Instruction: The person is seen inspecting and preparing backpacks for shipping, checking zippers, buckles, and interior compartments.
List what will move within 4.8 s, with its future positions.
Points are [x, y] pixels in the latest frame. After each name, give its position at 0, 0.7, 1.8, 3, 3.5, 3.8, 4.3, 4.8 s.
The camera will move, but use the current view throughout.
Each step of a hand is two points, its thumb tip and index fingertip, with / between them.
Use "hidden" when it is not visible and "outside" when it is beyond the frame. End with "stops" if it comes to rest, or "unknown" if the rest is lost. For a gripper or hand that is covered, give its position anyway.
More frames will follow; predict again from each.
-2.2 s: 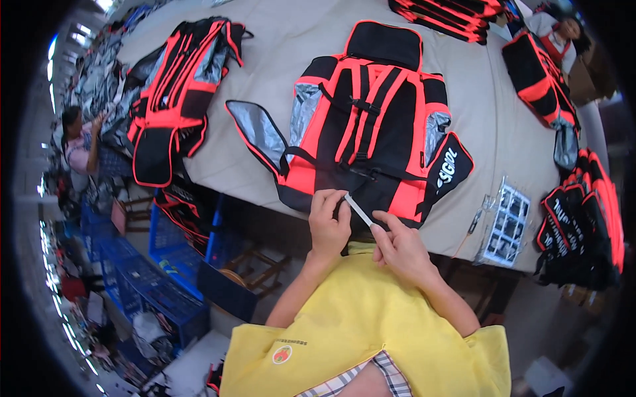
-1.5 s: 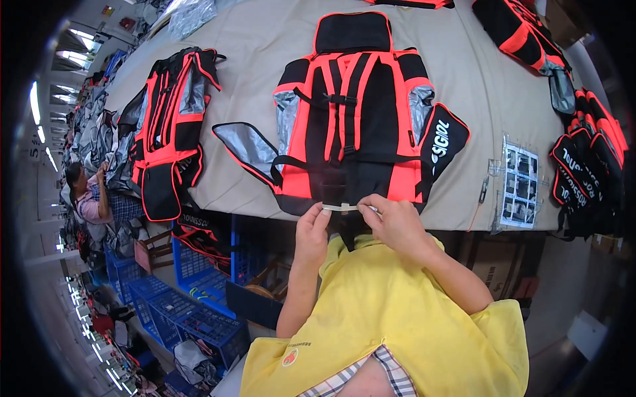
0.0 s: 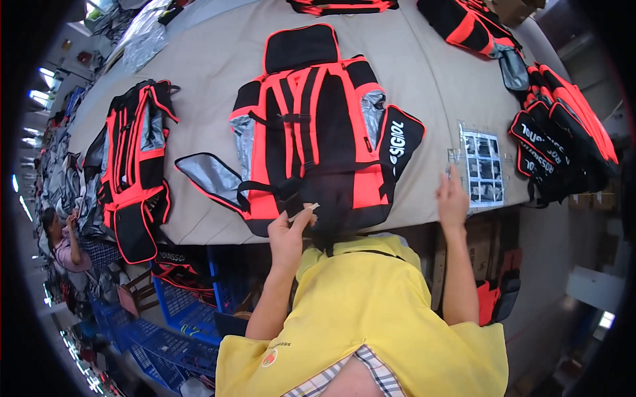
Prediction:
short strip of masking tape: [308, 207] [313, 184] [313, 184] [313, 184] [313, 184] [313, 184] hidden hidden
left hand: [306, 211]/[310, 209] [274, 209]/[262, 202] [324, 208]/[321, 195] [288, 150]/[282, 151] [286, 129]/[278, 136] [296, 158]/[293, 160] [367, 164]/[370, 151] [355, 169]/[359, 159]
right hand: [443, 178]/[450, 164] [391, 195]/[394, 185] [386, 162]/[377, 154] [366, 176]/[361, 164] [337, 171]/[343, 156] [308, 170]/[312, 149] [389, 190]/[380, 168] [403, 215]/[412, 210]

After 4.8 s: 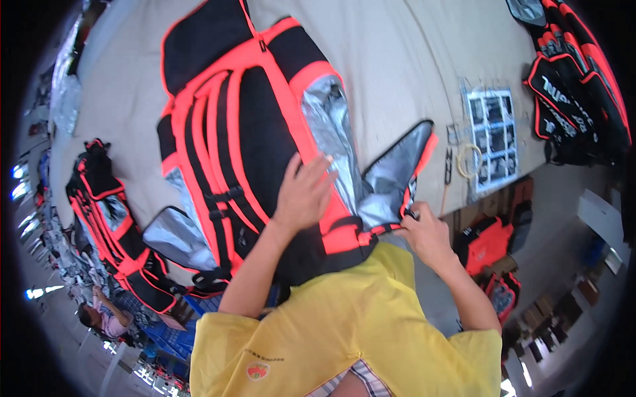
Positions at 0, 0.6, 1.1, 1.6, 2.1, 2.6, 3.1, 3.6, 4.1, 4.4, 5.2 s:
neon red and black backpack: [263, 164] [271, 141] [267, 146] [268, 152] [273, 139] [270, 134] [265, 144] [259, 178] [249, 199] stops
left hand: [330, 190]/[332, 175] [356, 167]/[342, 154] [323, 144]/[320, 154] [329, 153]/[329, 160] [310, 163]/[295, 143] [316, 164]/[296, 145] [318, 159]/[297, 141] [316, 168]/[303, 146] [306, 289]/[291, 279] [277, 287]/[252, 274] [239, 222]/[238, 209]
right hand: [398, 235]/[409, 227] [410, 196]/[427, 189] [420, 197]/[412, 201] [427, 197]/[419, 190] [431, 198]/[409, 195] [430, 196]/[410, 195] [434, 188]/[417, 188] [316, 197]/[309, 171] [397, 239]/[401, 225] [378, 245]/[401, 222] [316, 180]/[339, 154]

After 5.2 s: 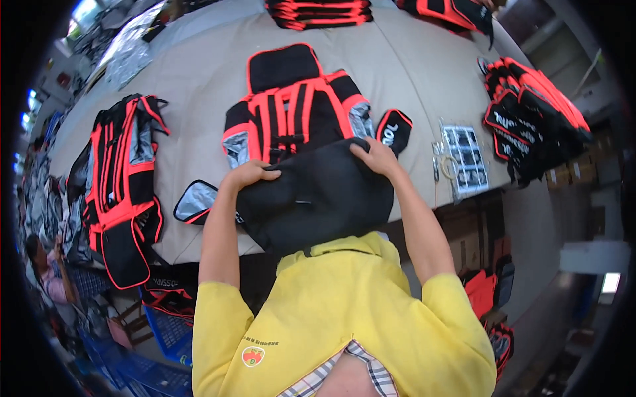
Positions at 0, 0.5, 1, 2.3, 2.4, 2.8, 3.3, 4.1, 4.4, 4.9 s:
neon red and black backpack: [303, 154] [313, 144] [261, 86] [309, 143] [311, 142] [308, 143] [312, 153] [312, 156] [312, 154] [323, 155]
left hand: [280, 174]/[275, 174] [310, 164]/[300, 156] [325, 210]/[318, 198] [271, 183]/[273, 170] [274, 185]/[274, 179] [302, 220]/[283, 209] [284, 215]/[277, 214] [280, 199]/[273, 186] [341, 224]/[328, 199] [344, 232]/[332, 208]
right hand: [352, 147]/[364, 145] [387, 200]/[378, 200] [304, 63]/[293, 47] [352, 160]/[359, 148] [352, 159]/[359, 147] [340, 141]/[349, 122] [359, 244]/[334, 235] [366, 259]/[356, 252] [352, 185]/[347, 183] [310, 141]/[312, 136]

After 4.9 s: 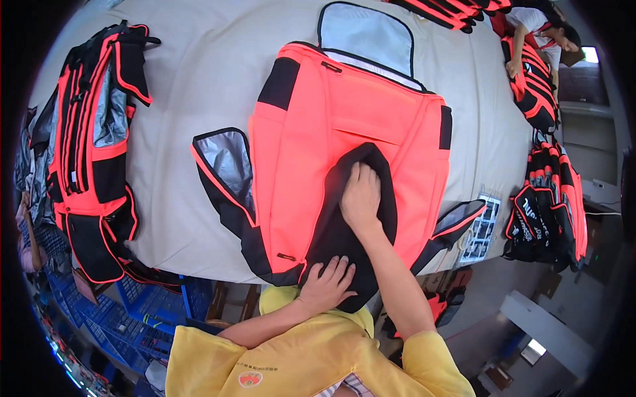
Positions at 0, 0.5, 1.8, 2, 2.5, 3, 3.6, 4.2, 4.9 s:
neon red and black backpack: [348, 169] [347, 176] [332, 182] [331, 182] [326, 182] [326, 182] [334, 180] [335, 181] [339, 178]
small black thread snips: [453, 239] [453, 239] [453, 239] [453, 239] [453, 239] [472, 242] [394, 162] [391, 159] [405, 155]
left hand: [354, 292]/[351, 267] [346, 291]/[343, 270] [338, 195]/[339, 190] [343, 186]/[341, 179] [355, 148]/[368, 134] [362, 155]/[373, 137] [371, 157]/[380, 138] stops
right hand: [351, 176]/[355, 169] [431, 257]/[434, 252] [324, 214]/[333, 207] [368, 220]/[371, 217] [473, 244]/[475, 245] [480, 238]/[477, 238] [394, 166]/[401, 162] [390, 164]/[398, 157] [401, 161]/[409, 156]

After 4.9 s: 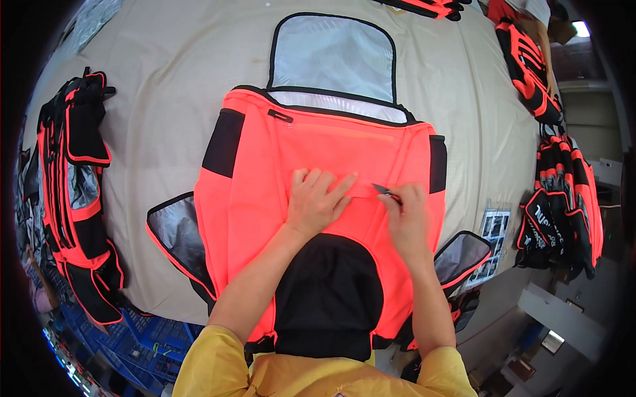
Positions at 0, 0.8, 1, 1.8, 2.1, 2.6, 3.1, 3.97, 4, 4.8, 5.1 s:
neon red and black backpack: [320, 213] [323, 211] [323, 213] [322, 210] [325, 210] [322, 213] [322, 213] [326, 213] [325, 213] [324, 207] [307, 224]
small black thread snips: [387, 193] [370, 202] [367, 199] [381, 196] [435, 220] hidden hidden hidden hidden hidden hidden
left hand: [349, 195]/[355, 173] [346, 182]/[331, 191] [346, 181]/[329, 192] [347, 179]/[335, 191] [349, 192]/[345, 191] [344, 201]/[345, 181] [341, 196]/[342, 176] [275, 179]/[266, 153] [279, 177]/[271, 152] [279, 172]/[267, 149] [331, 118]/[311, 115]
right hand: [381, 199]/[392, 191] [367, 207]/[377, 201] [365, 205]/[376, 199] [374, 203]/[387, 199] [425, 215]/[431, 211] [466, 327]/[446, 324] [513, 291]/[510, 260] [314, 138]/[314, 124] [296, 135]/[302, 119] [367, 111]/[381, 119] [369, 186]/[388, 179]

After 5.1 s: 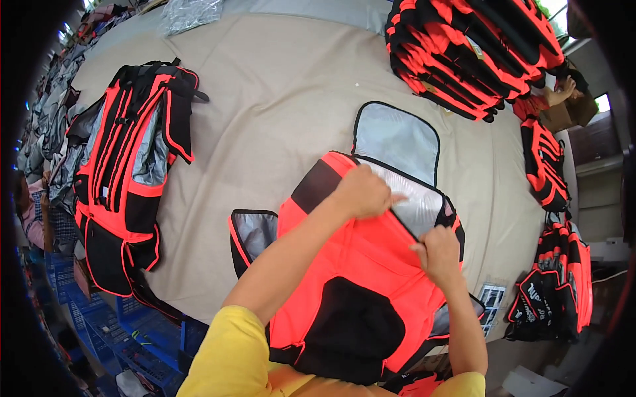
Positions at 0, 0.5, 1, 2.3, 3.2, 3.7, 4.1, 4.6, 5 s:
neon red and black backpack: [363, 263] [365, 285] [361, 277] [361, 281] [376, 277] [371, 279] [379, 281] [384, 281] [367, 302]
left hand: [398, 196]/[385, 189] [378, 313]/[356, 309] [366, 299]/[350, 297] [362, 295]/[352, 293] [375, 294]/[359, 297] [409, 279]/[413, 247] [431, 242]/[439, 213] [368, 277]/[353, 264] [320, 330]/[329, 317]
right hand: [411, 245]/[424, 243] [386, 305]/[398, 308] [377, 300]/[385, 304] [376, 295]/[387, 295] [440, 252]/[449, 250] [436, 233]/[445, 220] [453, 234]/[437, 244] [457, 247]/[446, 255] [451, 275]/[438, 285]

